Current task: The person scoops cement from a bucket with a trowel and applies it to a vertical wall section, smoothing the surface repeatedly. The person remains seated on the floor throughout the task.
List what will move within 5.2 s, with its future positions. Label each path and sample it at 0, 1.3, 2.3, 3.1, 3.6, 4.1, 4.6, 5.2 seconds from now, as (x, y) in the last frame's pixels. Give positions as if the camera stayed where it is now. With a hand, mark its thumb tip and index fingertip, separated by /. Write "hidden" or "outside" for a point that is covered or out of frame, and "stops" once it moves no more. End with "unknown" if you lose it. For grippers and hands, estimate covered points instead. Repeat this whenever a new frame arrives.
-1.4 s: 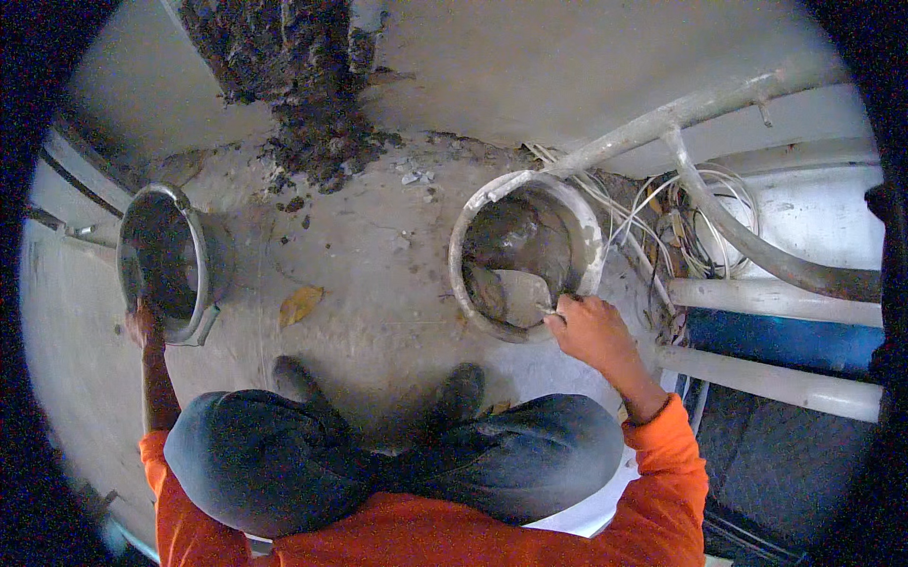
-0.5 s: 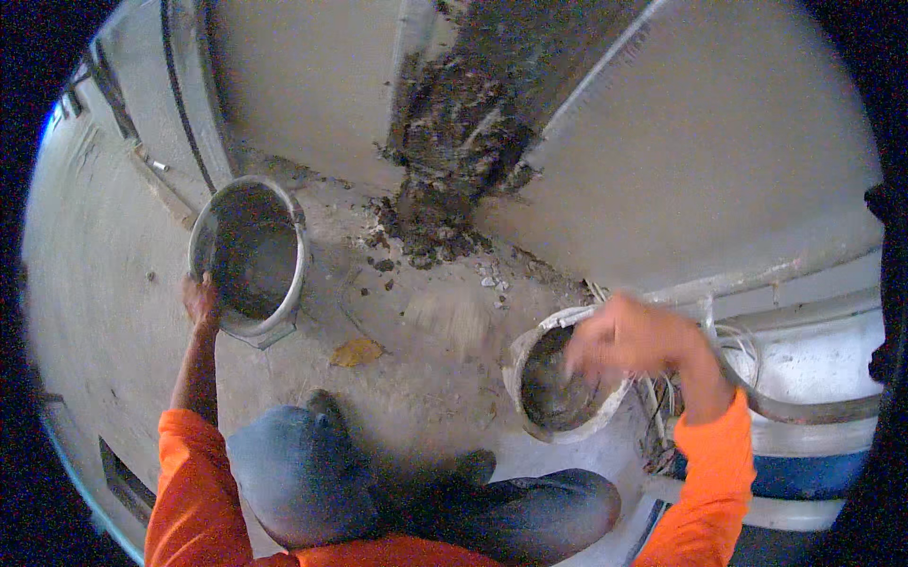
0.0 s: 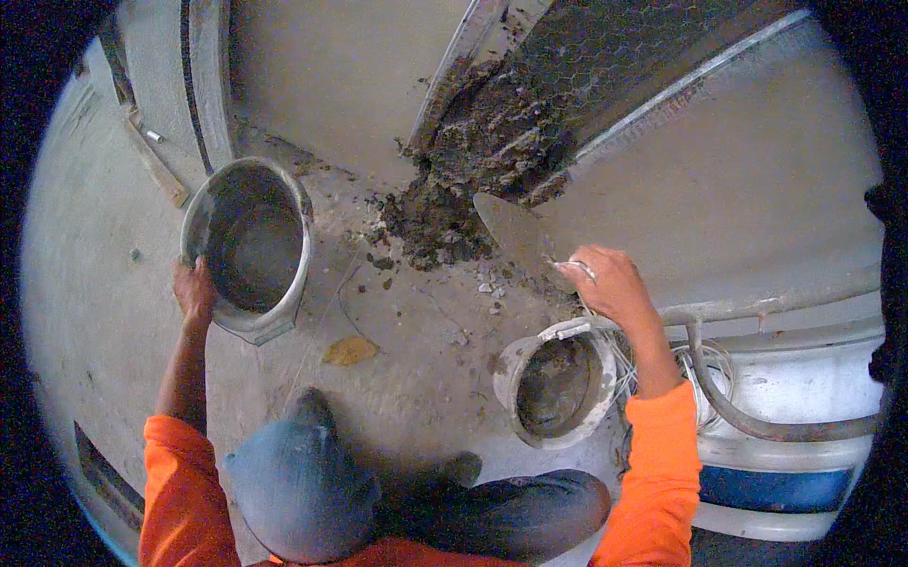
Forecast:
metal masonry trowel: (531, 247) (578, 220) (597, 371) (576, 410) (551, 416) (555, 395) (557, 291) (517, 276)
right hand: (568, 264)/(580, 262) (615, 242)/(632, 246) (625, 398)/(634, 390) (593, 434)/(594, 430) (568, 433)/(575, 434) (571, 427)/(580, 424) (614, 325)/(611, 335) (553, 294)/(566, 294)

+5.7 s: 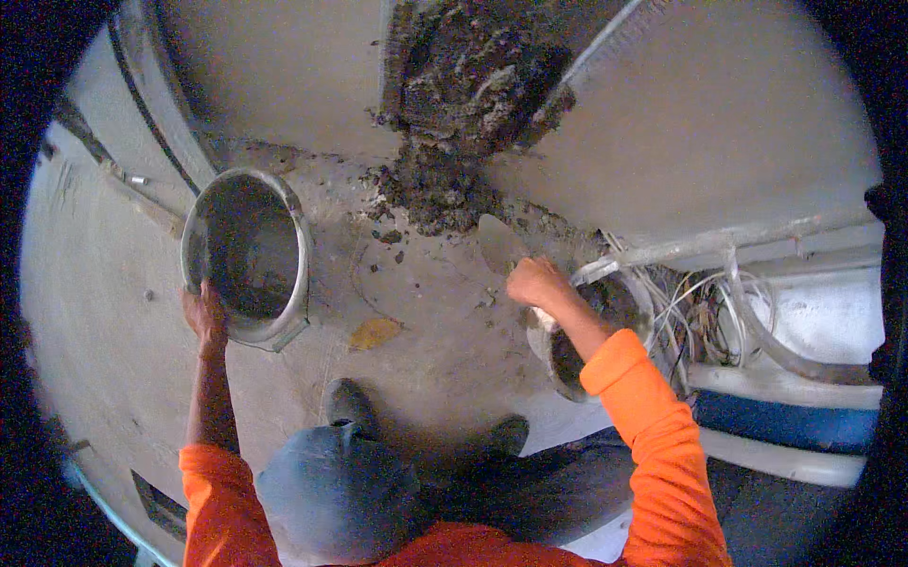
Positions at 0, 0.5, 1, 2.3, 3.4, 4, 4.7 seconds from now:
metal masonry trowel: (506, 251) (489, 244) (491, 244) (578, 213) (461, 254) (497, 260) (594, 144)
right hand: (513, 280)/(522, 282) (486, 272)/(494, 267) (488, 266)/(500, 268) (616, 250)/(628, 255) (453, 282)/(464, 283) (511, 299)/(528, 298) (651, 215)/(645, 227)

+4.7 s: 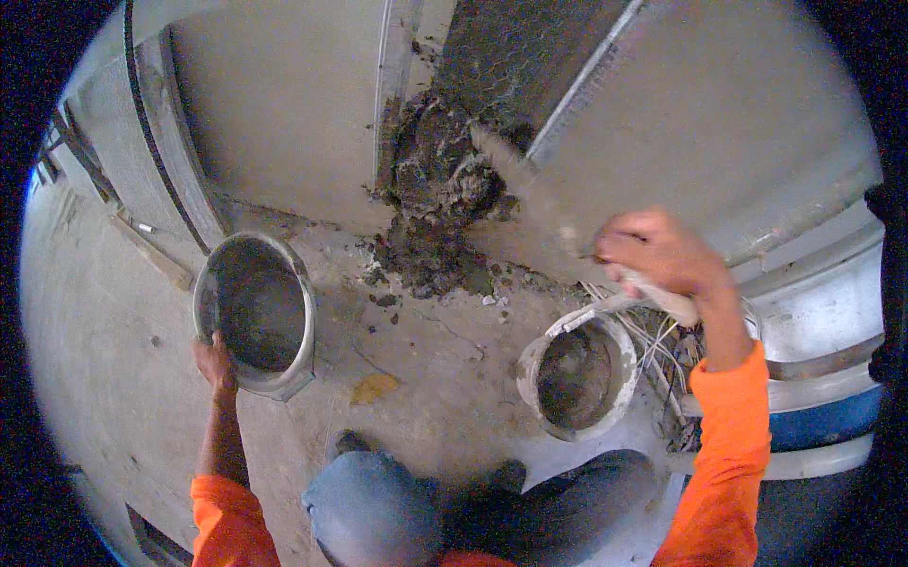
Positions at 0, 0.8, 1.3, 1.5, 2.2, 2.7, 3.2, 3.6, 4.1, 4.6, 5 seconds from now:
metal masonry trowel: (550, 213) (522, 248) (535, 239) (538, 237) (572, 195) (566, 198) (615, 363) (590, 386) (590, 383) (579, 396) (575, 381)
right hand: (600, 266)/(599, 275) (558, 262)/(570, 256) (575, 263)/(587, 258) (581, 262)/(595, 256) (615, 237)/(626, 232) (594, 263)/(590, 276) (648, 377)/(653, 374) (608, 403)/(611, 403) (605, 403)/(605, 401) (603, 416)/(607, 410) (602, 402)/(612, 392)

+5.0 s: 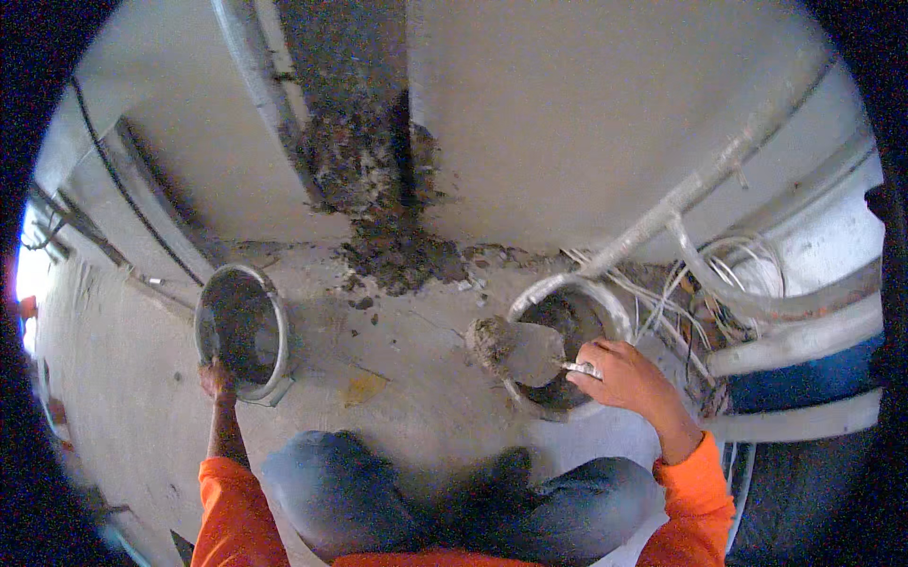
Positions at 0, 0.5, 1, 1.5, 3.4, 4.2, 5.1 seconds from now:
metal masonry trowel: (539, 356) (450, 212) (451, 244) (599, 343) (566, 356) (568, 358) (567, 373)
left hand: (216, 356)/(212, 365) (221, 358)/(214, 366) (224, 360)/(222, 367) (219, 357)/(209, 362) (317, 268)/(309, 274) (218, 361)/(216, 364) (214, 361)/(217, 369)
right hand: (573, 377)/(587, 363) (496, 222)/(514, 237) (495, 267)/(519, 259) (631, 350)/(638, 350) (583, 368)/(588, 370) (591, 382)/(599, 386) (583, 390)/(591, 391)

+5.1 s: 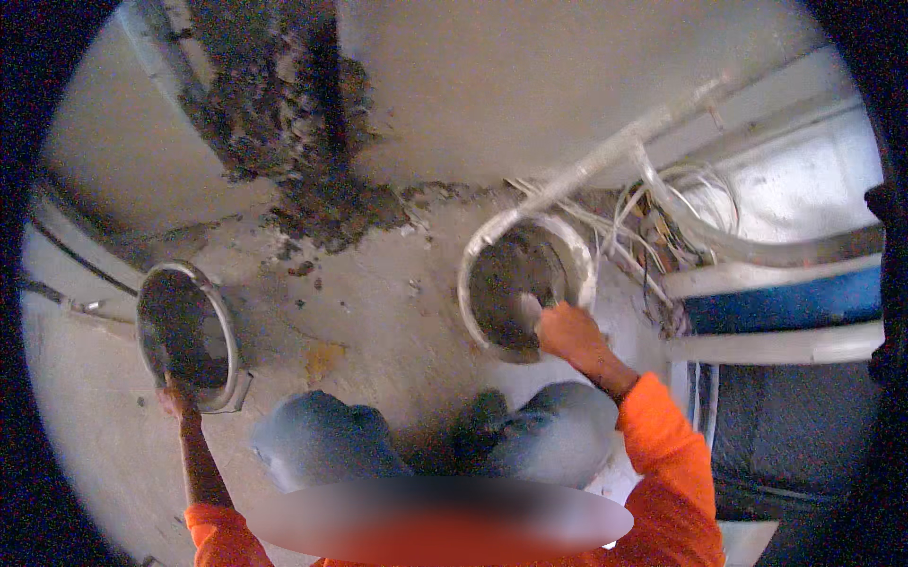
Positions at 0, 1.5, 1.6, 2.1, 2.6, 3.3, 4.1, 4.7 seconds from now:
metal masonry trowel: (531, 310) (329, 300) (312, 70) (297, 114) outside (199, 231) (553, 267) (546, 288)
right hand: (550, 327)/(558, 327) (419, 273)/(435, 260) (377, 54)/(402, 76) (352, 101)/(390, 85) outside (234, 221)/(260, 213) (575, 289)/(579, 276) (565, 307)/(570, 302)

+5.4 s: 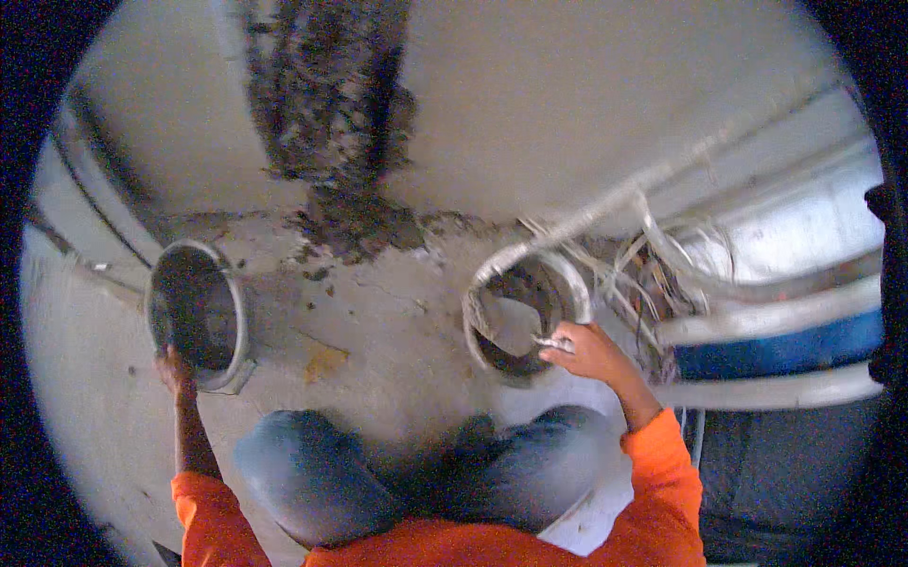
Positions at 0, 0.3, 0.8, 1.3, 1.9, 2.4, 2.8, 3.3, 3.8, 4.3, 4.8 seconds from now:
metal masonry trowel: (516, 327) (399, 291) (307, 70) (305, 143) (264, 101) (319, 130) (320, 165) (337, 85) (240, 141) (299, 97) (286, 37)
right hand: (545, 351)/(558, 345) (463, 314)/(477, 294) (331, 93)/(361, 110) (341, 146)/(368, 137) (321, 116)/(346, 103) (350, 162)/(358, 172) (360, 165)/(384, 157) (384, 83)/(419, 79) (302, 129)/(346, 111) (334, 123)/(341, 125) (341, 32)/(383, 31)

